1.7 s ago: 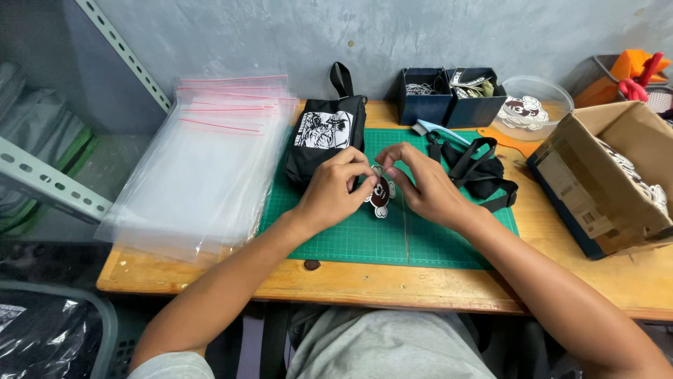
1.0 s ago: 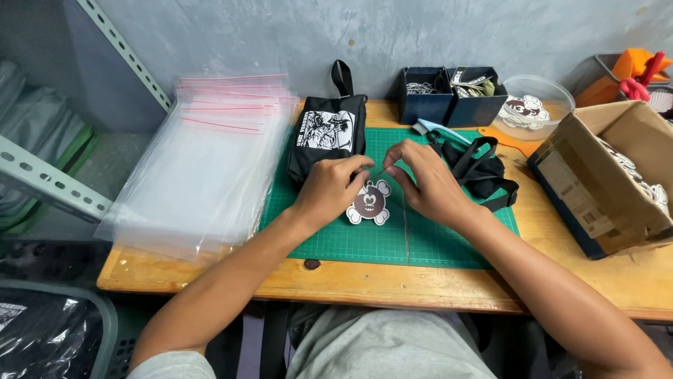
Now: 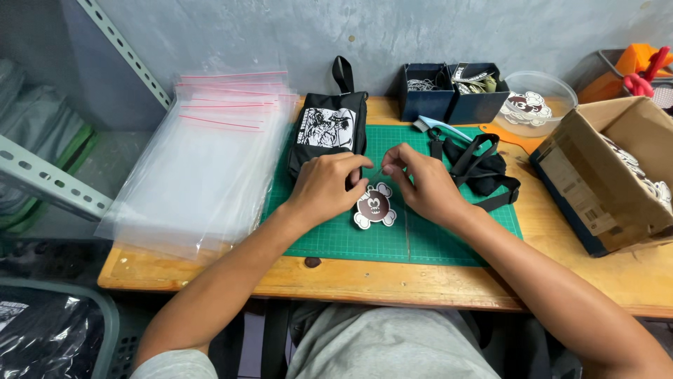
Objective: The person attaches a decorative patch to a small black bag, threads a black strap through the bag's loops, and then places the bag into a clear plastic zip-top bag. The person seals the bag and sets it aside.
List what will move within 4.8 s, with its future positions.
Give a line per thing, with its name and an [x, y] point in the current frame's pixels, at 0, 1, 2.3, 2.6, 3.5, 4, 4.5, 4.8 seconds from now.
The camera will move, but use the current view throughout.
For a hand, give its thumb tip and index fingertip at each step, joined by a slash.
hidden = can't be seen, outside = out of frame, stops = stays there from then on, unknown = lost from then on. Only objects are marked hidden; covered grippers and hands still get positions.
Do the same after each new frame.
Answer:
left hand: [361, 180]/[371, 167] [376, 178]/[368, 170] [369, 186]/[361, 182] [369, 177]/[365, 176] [367, 172]/[370, 172] stops
right hand: [387, 168]/[389, 165] [386, 167]/[387, 164] [377, 184]/[380, 178] [378, 181]/[383, 178] [377, 176]/[376, 175] [379, 173]/[373, 172] [379, 176]/[378, 169] [378, 176]/[378, 169]

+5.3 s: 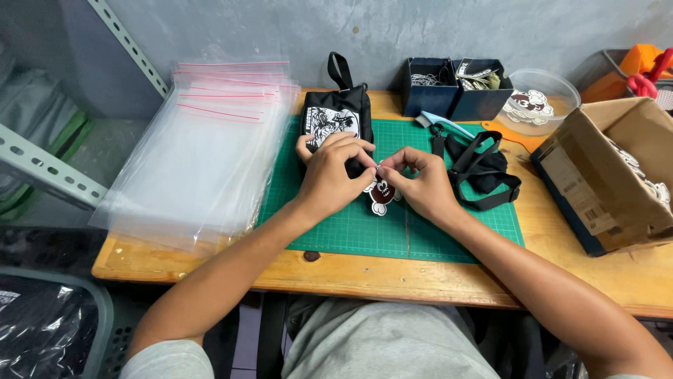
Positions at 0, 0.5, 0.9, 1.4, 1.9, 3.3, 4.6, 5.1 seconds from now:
left hand: [371, 171]/[370, 169] [372, 170]/[369, 170] [374, 171]/[376, 165] [375, 171]/[381, 161] [376, 176]/[379, 162] [376, 175]/[377, 165] [372, 166]/[375, 164] [371, 149]/[373, 155]

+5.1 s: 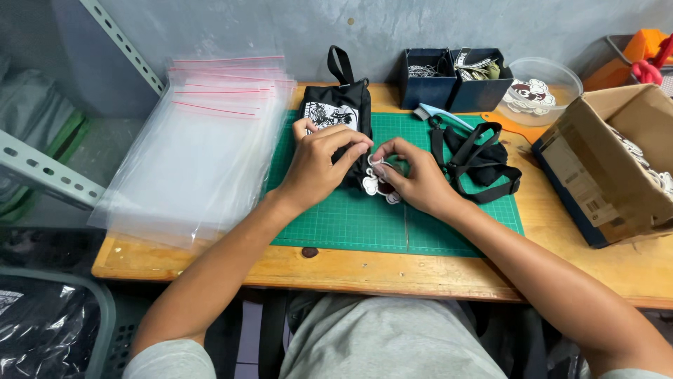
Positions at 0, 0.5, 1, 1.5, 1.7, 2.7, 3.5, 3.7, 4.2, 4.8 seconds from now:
brown and white cartoon crossbones tag: [381, 184] [394, 173] [402, 168] [358, 172] [355, 168] [372, 166] [377, 181] stops
small black bag with white print: [333, 130] [333, 130] [333, 130] [336, 130] [336, 131] [349, 143] stops
black webbing strap with clips: [476, 160] [476, 160] [476, 160] [476, 160] [476, 160] [476, 160] [459, 164] [456, 164] [427, 177] [423, 158]
left hand: [366, 143]/[369, 149] [366, 189]/[361, 176] [364, 178]/[359, 177] [322, 125]/[312, 95] [321, 124]/[308, 97] [323, 143]/[317, 114] [347, 136]/[348, 110] [379, 157]/[383, 132] [395, 167]/[383, 157] [369, 134]/[371, 121]
right hand: [374, 168]/[373, 157] [394, 152]/[393, 147] [399, 154]/[389, 144] [383, 164]/[386, 155] [377, 169]/[382, 163] [391, 165]/[394, 155] [442, 161]/[447, 150] [431, 135]/[434, 127] [398, 145]/[397, 137] [399, 146]/[398, 132]

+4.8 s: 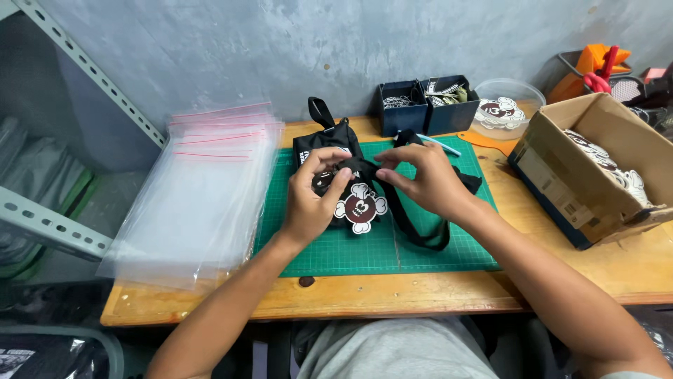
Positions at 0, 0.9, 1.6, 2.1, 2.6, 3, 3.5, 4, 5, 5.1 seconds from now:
black webbing strap with clips: [386, 186] [377, 160] [346, 126] [353, 109] [363, 112] [362, 133] [362, 158] [358, 153] [361, 159] [359, 149]
left hand: [347, 167]/[348, 156] [311, 149]/[316, 150] [237, 139]/[237, 130] [247, 147]/[247, 132] [273, 136]/[282, 134] [324, 146]/[283, 100] [344, 163]/[341, 146] [340, 162]/[329, 152] [343, 165]/[323, 191] [317, 163]/[297, 184]
right hand: [379, 174]/[377, 162] [385, 182]/[373, 174] [422, 132]/[420, 110] [443, 102]/[430, 108] [419, 123]/[423, 91] [390, 154]/[395, 131] [383, 165]/[382, 144] [382, 158]/[383, 143] [389, 148]/[388, 135] [406, 136]/[404, 122]

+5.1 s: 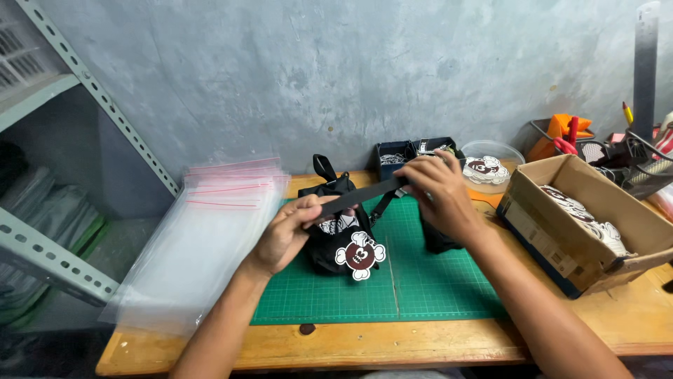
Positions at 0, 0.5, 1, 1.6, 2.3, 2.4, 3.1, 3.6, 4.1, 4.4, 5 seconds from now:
black webbing strap with clips: [360, 196] [346, 174] [374, 182] [386, 183] [397, 162] [395, 165] [403, 166] [402, 162] [402, 163] [402, 161] [387, 164]
left hand: [323, 208]/[304, 227] [260, 187]/[256, 210] [282, 188]/[281, 207] [292, 205]/[296, 222] [262, 194]/[273, 206] [261, 193]/[273, 209] [274, 218]/[288, 202] [272, 214]/[284, 204] [268, 218]/[289, 202] [262, 211]/[276, 193] [256, 188]/[261, 190]
right hand: [401, 187]/[399, 175] [430, 169]/[428, 159] [475, 143]/[468, 139] [485, 131]/[473, 132] [535, 120]/[525, 116] [534, 123]/[525, 118] [540, 123]/[532, 119] [538, 122]/[530, 119] [542, 122]/[534, 119] [542, 121]/[534, 119] [532, 125]/[525, 121]

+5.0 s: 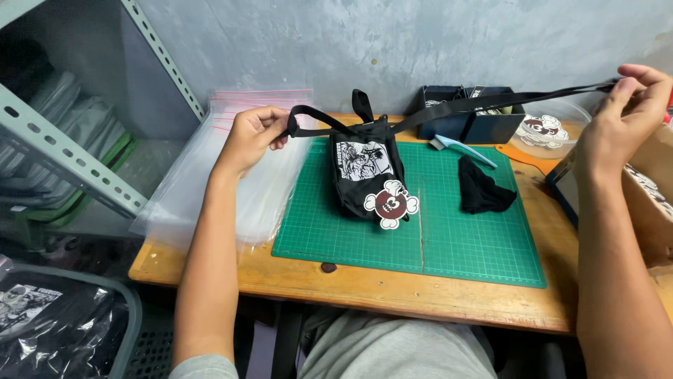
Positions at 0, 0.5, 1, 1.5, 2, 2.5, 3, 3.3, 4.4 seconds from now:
black webbing strap with clips: [442, 108] [421, 106] [414, 92] [409, 90] [384, 89] [396, 85] [393, 168] [375, 120] [409, 112]
left hand: [290, 119]/[294, 122] [267, 133]/[273, 111] [251, 101]/[257, 90] [235, 92]/[238, 77] [219, 86]/[226, 71] [261, 105]/[265, 85] [281, 111]/[294, 111] [246, 92]/[250, 77] [262, 100]/[258, 82]
right hand: [635, 78]/[626, 72] [604, 80]/[595, 75] [597, 79]/[585, 73] [600, 78]/[580, 80] [558, 85]/[544, 96] [538, 106]/[534, 101] [509, 110]/[498, 108] [542, 100]/[533, 94] [564, 95]/[556, 94]

